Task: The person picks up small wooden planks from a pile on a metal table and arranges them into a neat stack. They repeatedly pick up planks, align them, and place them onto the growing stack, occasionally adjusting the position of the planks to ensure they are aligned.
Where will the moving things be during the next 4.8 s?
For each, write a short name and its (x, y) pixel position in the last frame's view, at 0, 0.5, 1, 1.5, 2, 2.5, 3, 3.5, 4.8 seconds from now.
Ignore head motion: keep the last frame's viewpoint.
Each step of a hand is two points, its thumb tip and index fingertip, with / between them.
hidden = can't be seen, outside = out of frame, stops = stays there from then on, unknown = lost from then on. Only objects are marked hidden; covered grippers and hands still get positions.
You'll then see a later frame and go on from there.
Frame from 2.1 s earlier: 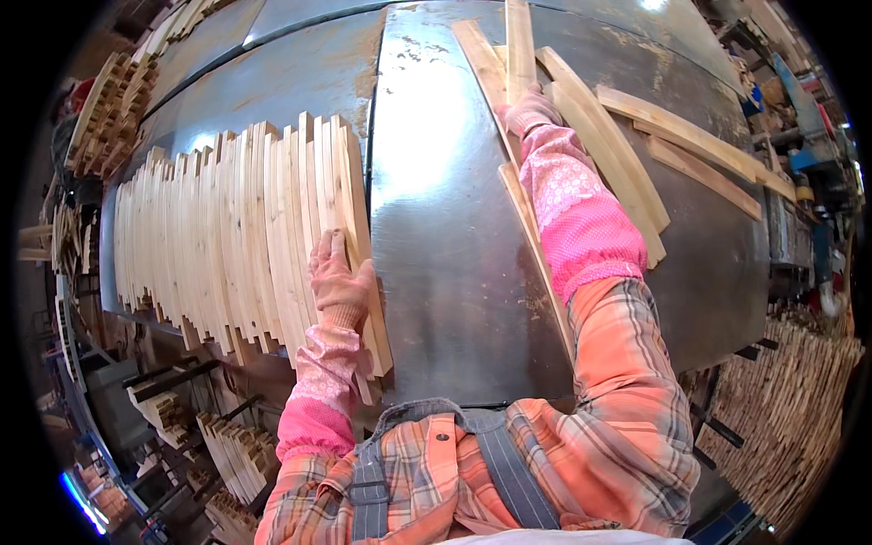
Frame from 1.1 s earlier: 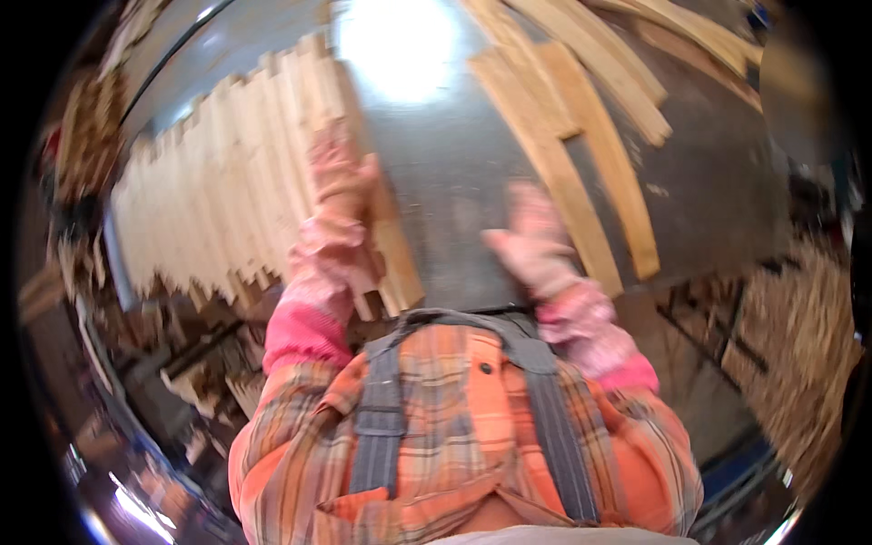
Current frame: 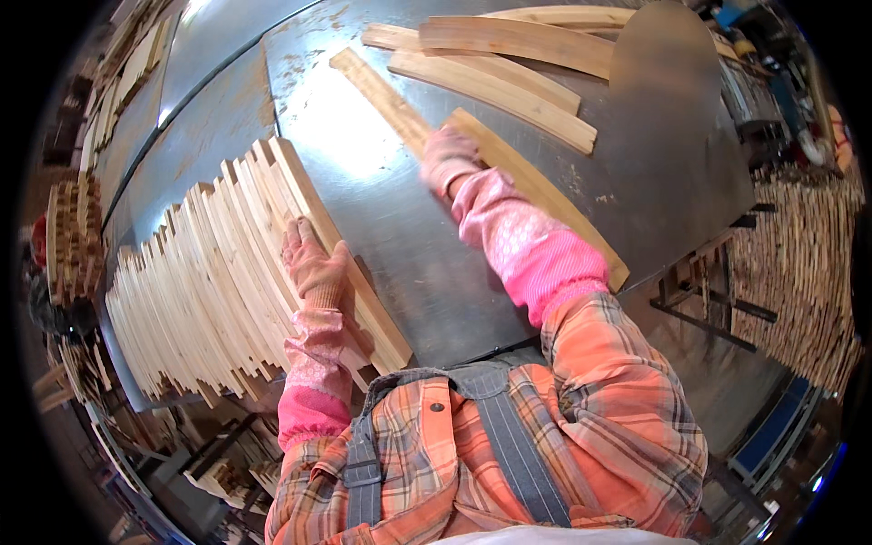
pale curved wooden plank: (398, 113) (333, 256) stops
golden curved wooden plank: (548, 193) (548, 193) (430, 225) (406, 206) (423, 212) (422, 173) (404, 185) (415, 198) (426, 239)
light curved wooden plank: (497, 95) (497, 95) (497, 95) (456, 135) (443, 84) (432, 191) (412, 202) (414, 208) (429, 223)
slim curved wooden plank: (490, 67) (490, 67) (490, 67) (490, 67) (510, 66) (525, 65) (520, 61) (511, 107) (454, 213)
left hand: (338, 244)/(301, 218) (341, 233)/(306, 204) (443, 221)/(440, 220) (403, 200)/(402, 205) (433, 208)/(403, 209) (433, 187)/(366, 197) (419, 203)/(353, 208) (375, 216)/(381, 199) (387, 206)/(388, 202)
right hand: (431, 155)/(447, 139) (409, 272)/(415, 227) (464, 257)/(456, 219) (524, 216)/(519, 190) (521, 135)/(514, 109) (541, 85)/(531, 58) (540, 94)/(528, 65) (497, 109)/(490, 113) (421, 218)/(429, 153)

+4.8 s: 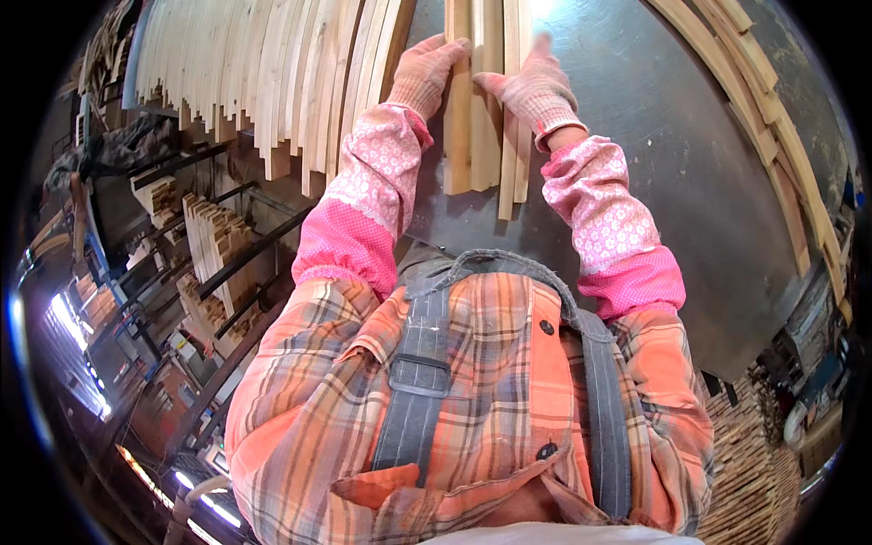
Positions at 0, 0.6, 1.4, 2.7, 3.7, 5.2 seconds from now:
row of stacked wooden planks: (266, 61) (266, 61) (266, 61) (266, 61) (267, 60) (597, 225)
golden curved wooden plank: (459, 95) (319, 85) (183, 226) hidden hidden hidden
light curved wooden plank: (486, 89) (388, 71) hidden hidden hidden hidden
slim curved wooden plank: (516, 102) (420, 61) hidden hidden hidden hidden
small bunch of wooden planks: hidden outside outside outside outside (779, 343)
left hand: (463, 41)/(469, 40) (272, 44)/(314, 22) (180, 240)/(182, 230) (191, 162)/(188, 146) (414, 141)/(402, 88) (723, 352)/(728, 333)
right hand: (483, 78)/(551, 39) (409, 62)/(445, 30) (264, 128)/(248, 96) (467, 133)/(504, 114) (413, 66)/(447, 81) (762, 335)/(771, 315)

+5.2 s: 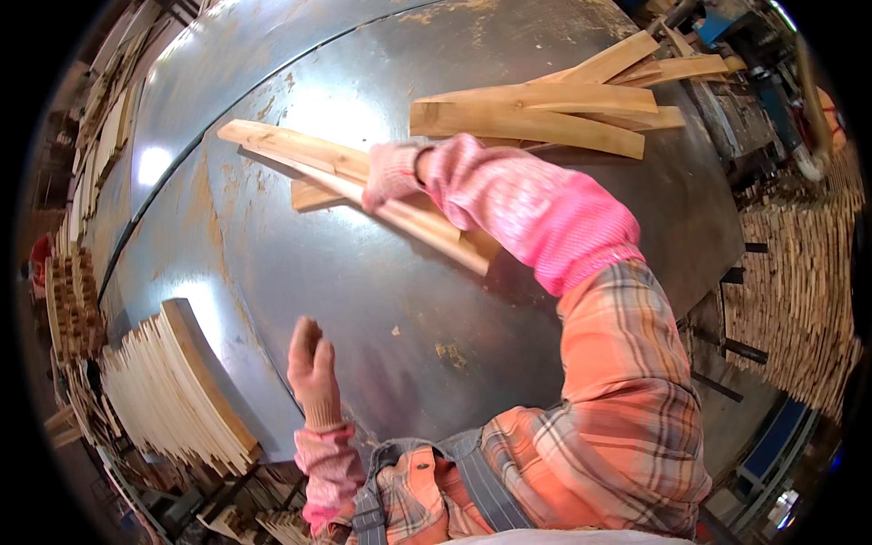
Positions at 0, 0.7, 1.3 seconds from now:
small bunch of wooden planks: (357, 180) (305, 414) (240, 447)
tan curved wooden plank: (529, 125) (451, 194) (326, 273)
left hand: (326, 343)/(309, 322) (290, 366)/(269, 370) (256, 393)/(242, 396)
right hand: (377, 213)/(376, 177) (523, 194)/(527, 170) (376, 285)/(383, 269)

